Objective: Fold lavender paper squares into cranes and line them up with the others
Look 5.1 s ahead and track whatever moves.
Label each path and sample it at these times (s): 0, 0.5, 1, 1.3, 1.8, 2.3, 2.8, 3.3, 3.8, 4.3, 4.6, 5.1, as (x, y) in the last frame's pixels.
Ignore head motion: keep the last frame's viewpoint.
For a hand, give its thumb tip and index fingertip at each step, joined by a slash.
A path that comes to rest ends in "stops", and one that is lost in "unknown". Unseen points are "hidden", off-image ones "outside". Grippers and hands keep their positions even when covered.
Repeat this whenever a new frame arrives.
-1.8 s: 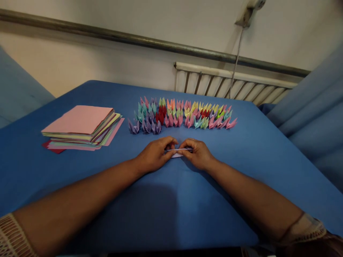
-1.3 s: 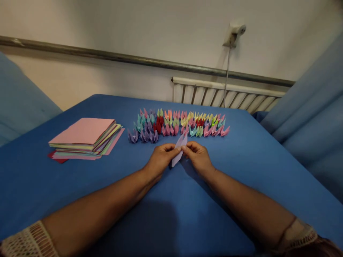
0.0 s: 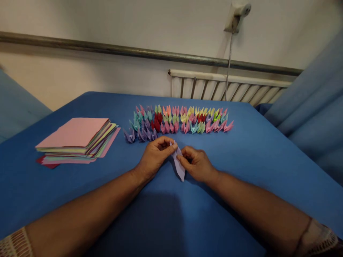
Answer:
lavender origami paper crane: (179, 162) (180, 161) (181, 160) (181, 162) (180, 162) (180, 164) (180, 165) (179, 166) (179, 166) (181, 160) (182, 157) (180, 154)
left hand: (179, 146)/(175, 145) (179, 147)/(177, 145) (176, 148)/(177, 148) (174, 146)/(177, 146) (174, 142)/(178, 143) (179, 146)/(176, 146) (181, 146)/(177, 147) (178, 147)/(174, 149) (172, 138)/(176, 147) (179, 147)/(176, 148) (183, 149)/(178, 151) (183, 149)/(179, 151)
right hand: (179, 158)/(181, 161) (180, 157)/(181, 160) (183, 156)/(184, 160) (184, 156)/(184, 161) (178, 156)/(179, 159) (177, 158)/(181, 160) (176, 160)/(181, 162) (175, 161)/(180, 163) (175, 162)/(180, 164) (179, 153)/(183, 156) (180, 151)/(185, 154) (181, 149)/(184, 154)

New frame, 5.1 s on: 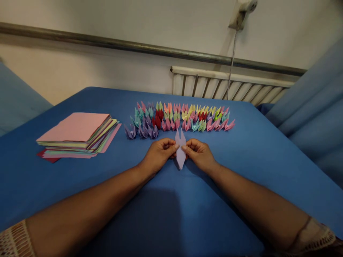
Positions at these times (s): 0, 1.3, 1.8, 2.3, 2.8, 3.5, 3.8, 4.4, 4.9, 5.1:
left hand: (184, 146)/(179, 148) (179, 147)/(175, 142) (179, 148)/(179, 144) (181, 146)/(177, 147) (181, 147)/(175, 146) (182, 147)/(176, 146) (183, 152)/(185, 149) (182, 147)/(175, 145) stops
right hand: (181, 146)/(185, 151) (182, 145)/(186, 151) (185, 143)/(187, 142) (182, 147)/(185, 145) (181, 147)/(185, 146) (184, 142)/(187, 153) (188, 140)/(190, 152) (184, 144)/(186, 146) (181, 146)/(186, 148) (182, 146)/(189, 145)

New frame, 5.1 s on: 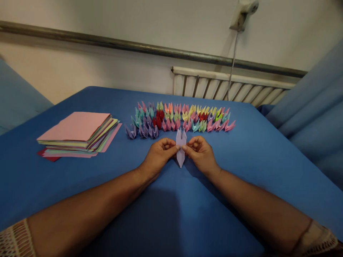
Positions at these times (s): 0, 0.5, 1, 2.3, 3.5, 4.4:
lavender origami paper crane: (181, 148) (181, 151) (181, 150) (181, 138) (181, 144) (184, 144)
right hand: (182, 147)/(189, 145) (183, 145)/(187, 145) (183, 148)/(188, 146) (183, 146)/(183, 147) (181, 148)/(185, 153) (183, 145)/(187, 153)

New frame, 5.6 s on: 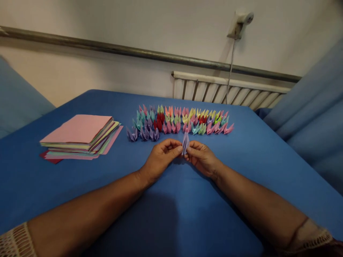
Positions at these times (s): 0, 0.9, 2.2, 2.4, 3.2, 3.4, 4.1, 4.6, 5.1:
lavender origami paper crane: (185, 144) (183, 146) (181, 148) (179, 145) (182, 150) (183, 148) (181, 149) (181, 153) (183, 153)
left hand: (184, 149)/(182, 147) (185, 151)/(179, 144) (186, 152)/(181, 152) (184, 149)/(179, 150) (184, 152)/(184, 152) (186, 152)/(182, 152) (182, 152)/(182, 153) (184, 156)/(185, 158) (189, 158)/(183, 161)
right hand: (186, 148)/(187, 150) (184, 152)/(185, 151) (182, 153)/(185, 155) (184, 150)/(186, 150) (188, 151)/(186, 151) (189, 150)/(189, 151) (188, 150)/(185, 150) (188, 152)/(186, 154) (183, 156)/(182, 153)

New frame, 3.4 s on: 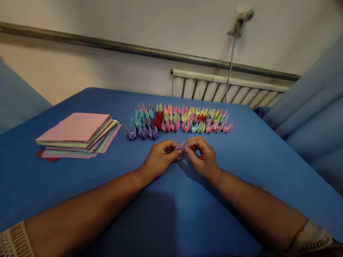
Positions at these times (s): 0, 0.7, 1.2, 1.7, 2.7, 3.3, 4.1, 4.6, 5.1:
left hand: (184, 151)/(181, 151) (181, 150)/(180, 152) (183, 155)/(184, 157) (187, 157)/(181, 160) (185, 151)/(182, 150) stops
right hand: (188, 148)/(188, 149) (187, 149)/(184, 148) (187, 151)/(185, 153) (182, 155)/(181, 152) (186, 143)/(185, 146) (185, 144)/(187, 149) (184, 147)/(184, 144) (184, 148)/(184, 143) (188, 150)/(185, 147)

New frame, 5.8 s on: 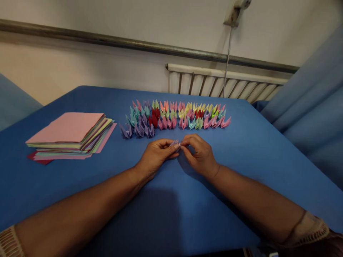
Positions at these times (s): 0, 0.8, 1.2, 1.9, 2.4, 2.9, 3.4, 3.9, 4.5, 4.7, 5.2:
right hand: (184, 147)/(181, 148) (182, 150)/(180, 150) (183, 148)/(181, 147) (185, 145)/(182, 148) (183, 140)/(182, 148) (180, 146)/(182, 149) (182, 146)/(184, 150) (181, 147)/(184, 150) (181, 150)/(184, 151) stops

